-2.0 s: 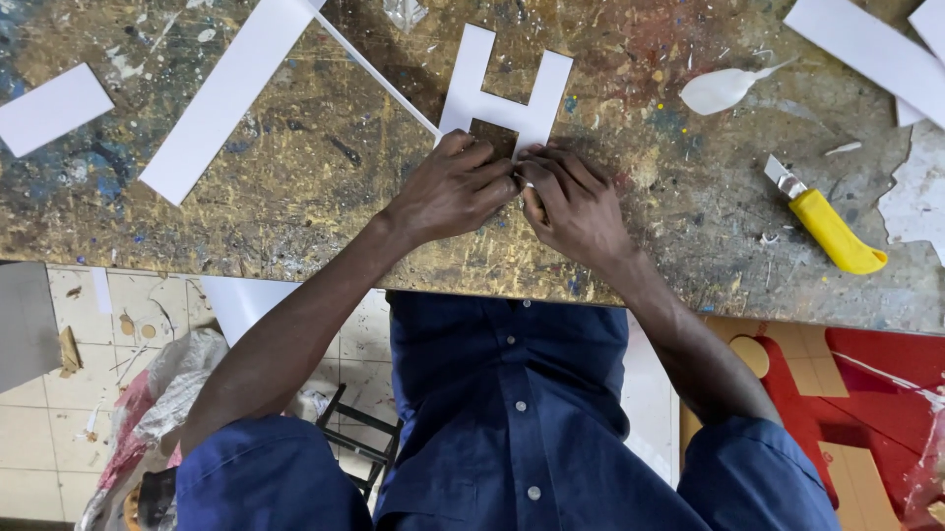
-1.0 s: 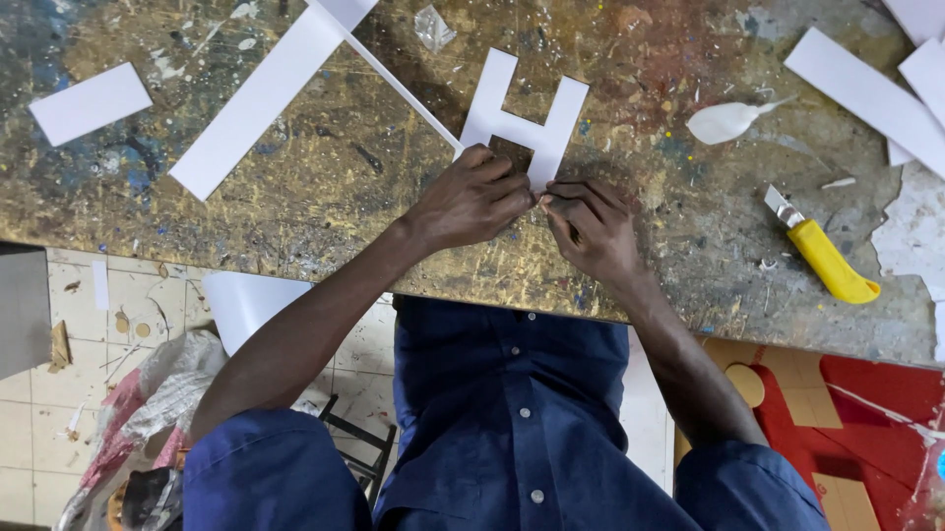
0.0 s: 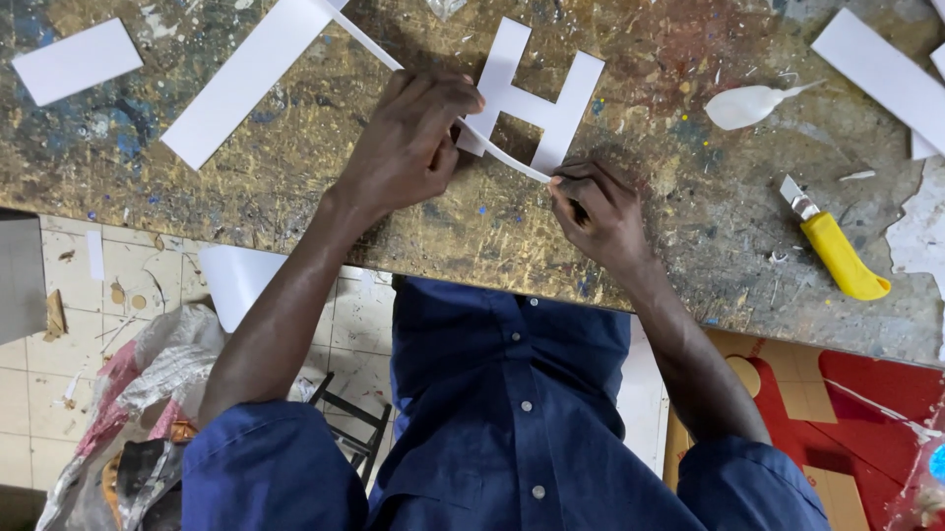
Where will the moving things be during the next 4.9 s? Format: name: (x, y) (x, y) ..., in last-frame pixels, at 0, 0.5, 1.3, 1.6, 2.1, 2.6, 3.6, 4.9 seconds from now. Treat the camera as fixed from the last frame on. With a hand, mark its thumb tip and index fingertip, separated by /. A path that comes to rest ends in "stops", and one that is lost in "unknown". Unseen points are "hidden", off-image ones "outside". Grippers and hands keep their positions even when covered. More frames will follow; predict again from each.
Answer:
long white flexible strip: (337, 18) (319, 46) (306, 60) (305, 50) (325, 28) (306, 47) (277, 76) (262, 89)
left hand: (448, 133)/(478, 113) (487, 155)/(486, 145) (531, 181)/(532, 185) (527, 189)/(528, 188) (526, 184)/(532, 184) (528, 180)/(529, 187) (414, 161)/(412, 169) (403, 162)/(407, 165)
right hand: (551, 189)/(559, 191) (554, 190)/(557, 189) (556, 182)/(551, 183) (557, 182)/(556, 186) (555, 181)/(555, 184) (555, 182)/(553, 185) (552, 184)/(553, 188) (545, 206)/(541, 208)

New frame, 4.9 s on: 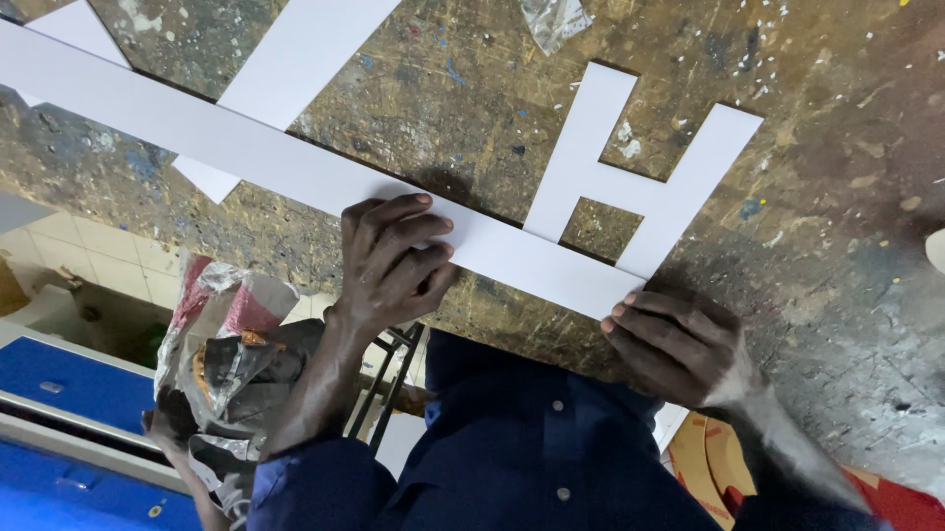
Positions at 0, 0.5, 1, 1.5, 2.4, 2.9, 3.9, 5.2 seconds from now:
long white flexible strip: (266, 155) (273, 185) (298, 246) (301, 248) (319, 118) (321, 150) (350, 159) (336, 197)
white letter H cutout: (625, 190) (625, 190) (625, 190) (625, 190) (625, 190) (625, 190) (625, 190) (593, 201)
left hand: (446, 244)/(450, 251) (486, 266)/(486, 225) (490, 302)/(492, 269) (505, 306)/(511, 276) (626, 306)/(674, 284) (635, 299)/(652, 267) (600, 268)/(598, 275) (602, 280)/(581, 294)
right hand: (614, 339)/(609, 332) (622, 360)/(608, 346) (662, 365)/(654, 368) (675, 377)/(673, 361) (680, 297)/(691, 280) (674, 301)/(673, 286) (649, 286)/(646, 286) (668, 260)/(627, 239)

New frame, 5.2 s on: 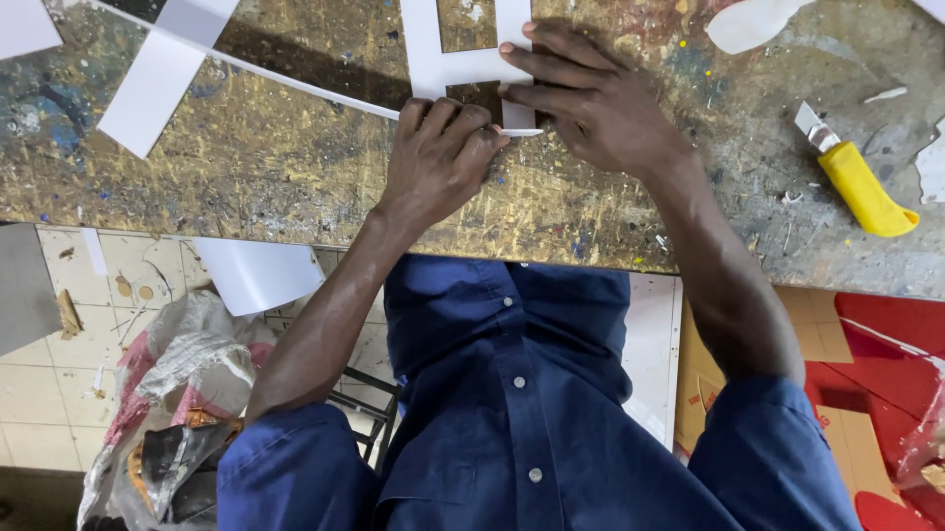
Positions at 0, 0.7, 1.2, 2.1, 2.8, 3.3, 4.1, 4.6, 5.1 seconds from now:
long white flexible strip: (251, 66) (258, 69) (262, 69) (266, 66) (268, 60) (265, 55) (258, 44) (209, 30) (181, 14)
left hand: (502, 132)/(486, 140) (488, 138)/(480, 153) (489, 142)/(479, 156) (495, 145)/(482, 154) (493, 145)/(483, 153) (492, 149)/(485, 151) (496, 146)/(487, 150) (492, 144)/(477, 158) (491, 144)/(477, 158)
right hand: (548, 104)/(509, 90) (536, 117)/(511, 104) (535, 116)/(510, 102) (533, 119)/(510, 104) (533, 117)/(511, 105) (533, 117)/(510, 103) (544, 109)/(527, 101) (648, 65)/(683, 84) (628, 79)/(652, 145)

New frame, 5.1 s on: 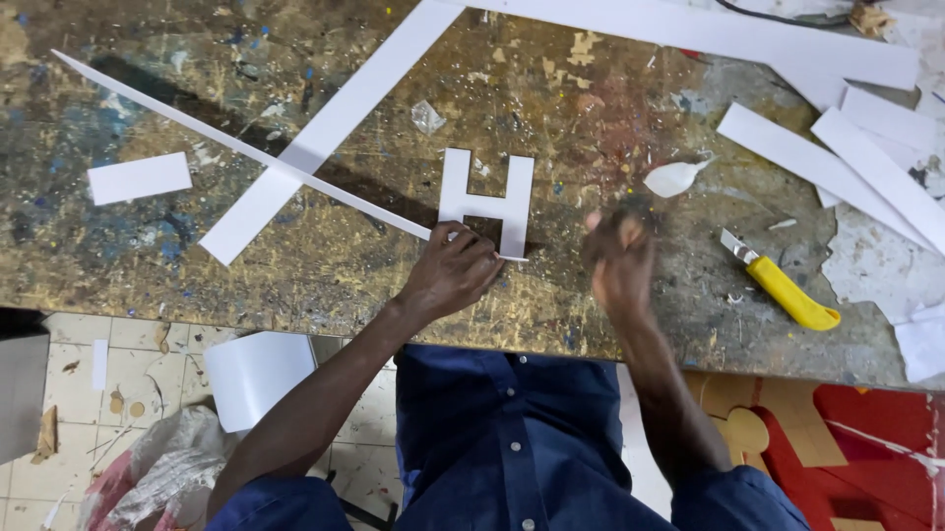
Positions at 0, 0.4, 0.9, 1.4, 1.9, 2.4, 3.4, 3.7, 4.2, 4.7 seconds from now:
long white flexible strip: (295, 174) (296, 173) (301, 178) (300, 177) (291, 179) (299, 180) (295, 186) (299, 185) (299, 186) (309, 191)
right hand: (595, 213)/(618, 256) (557, 267)/(571, 273) (614, 215)/(648, 236) (545, 243)/(562, 267) (564, 219)/(588, 246) (524, 210)/(533, 198) (459, 36)/(460, 6) (495, 10)/outside outside outside

